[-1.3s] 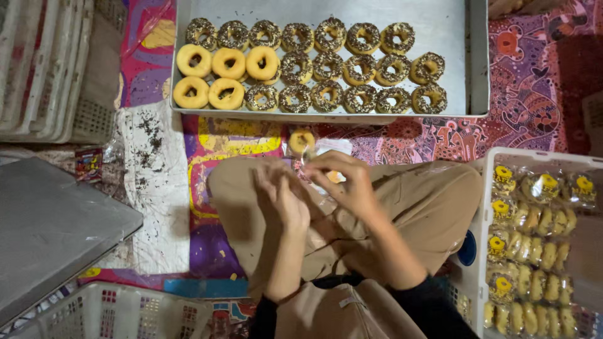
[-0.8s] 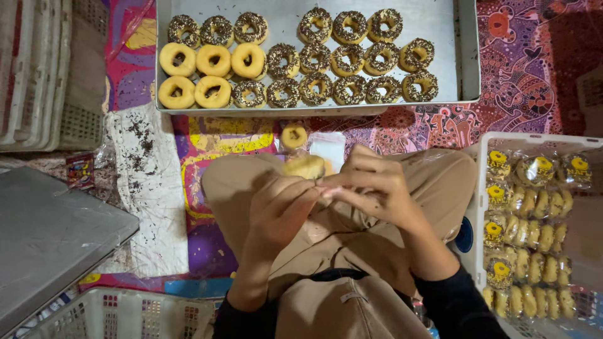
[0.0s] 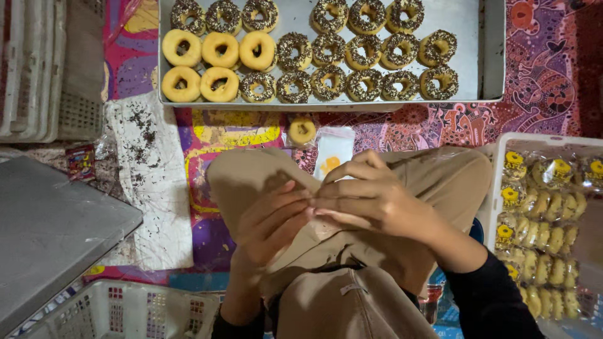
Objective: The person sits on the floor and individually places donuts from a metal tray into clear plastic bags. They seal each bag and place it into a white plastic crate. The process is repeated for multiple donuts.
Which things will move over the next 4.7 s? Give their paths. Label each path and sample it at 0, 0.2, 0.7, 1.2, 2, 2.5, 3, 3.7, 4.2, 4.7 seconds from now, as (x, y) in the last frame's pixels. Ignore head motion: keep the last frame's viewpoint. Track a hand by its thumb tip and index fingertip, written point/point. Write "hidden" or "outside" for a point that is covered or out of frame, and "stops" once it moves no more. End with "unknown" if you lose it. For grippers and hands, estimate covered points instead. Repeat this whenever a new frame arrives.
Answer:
chocolate sprinkle donut: (316, 196) (312, 196) (278, 219) (269, 189) hidden hidden hidden hidden hidden hidden
golden yellow donut: (257, 50) (257, 50) (257, 50) (257, 50) (257, 50) (257, 50) (262, 67) (297, 118) (335, 174) hidden
chocolate sprinkle donut: (330, 14) (330, 14) (330, 14) (330, 14) (330, 14) (330, 14) (330, 14) (330, 14) (330, 14) (307, 223)
clear plastic bag with yellow logo: (315, 201) (313, 200) (278, 217) (270, 196) hidden hidden hidden hidden hidden hidden
clear plastic bag with yellow logo: hidden hidden hidden hidden (330, 164) (281, 159) (231, 153) (295, 157) (331, 178) hidden
left hand: (311, 212)/(307, 210) (313, 207)/(306, 206) (257, 177)/(256, 177) (252, 182)/(249, 188) (331, 148)/(311, 133) (254, 152)/(266, 142) (210, 159)/(227, 142) (281, 162)/(266, 145) (327, 198)/(326, 195) (284, 176)/(288, 177)
right hand: (329, 221)/(318, 204) (333, 217)/(323, 208) (353, 180)/(343, 163) (303, 190)/(305, 198) (344, 166)/(340, 163) (276, 177)/(278, 151) (265, 94)/(278, 52) (313, 164)/(309, 153) (344, 203)/(339, 189) (365, 173)/(363, 157)

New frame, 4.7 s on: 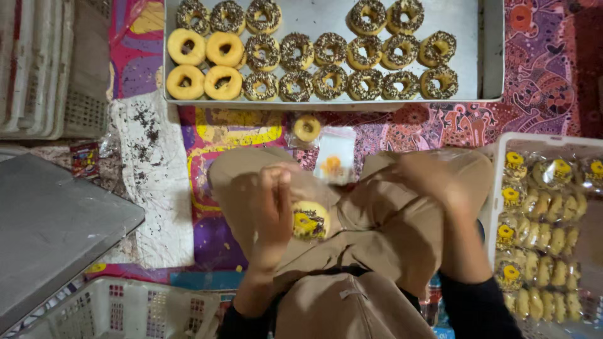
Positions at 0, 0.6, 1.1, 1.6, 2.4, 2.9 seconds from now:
chocolate sprinkle donut: (309, 221) (263, 183) (349, 176) (360, 190) (501, 306) (468, 287)
donut wrapped in clear plastic: (306, 128) (306, 128) (306, 128) (306, 128) (318, 136) (292, 134)
left hand: (287, 172)/(291, 172) (243, 180)/(238, 183) (308, 147)/(306, 121) (324, 150)/(340, 156) (333, 162)/(336, 118) (299, 151)/(299, 118)
right hand: (366, 170)/(364, 154) (279, 177)/(280, 185) (345, 180)/(346, 165) (377, 185)/(380, 163) (492, 309)/(530, 303) (486, 265)/(506, 262)

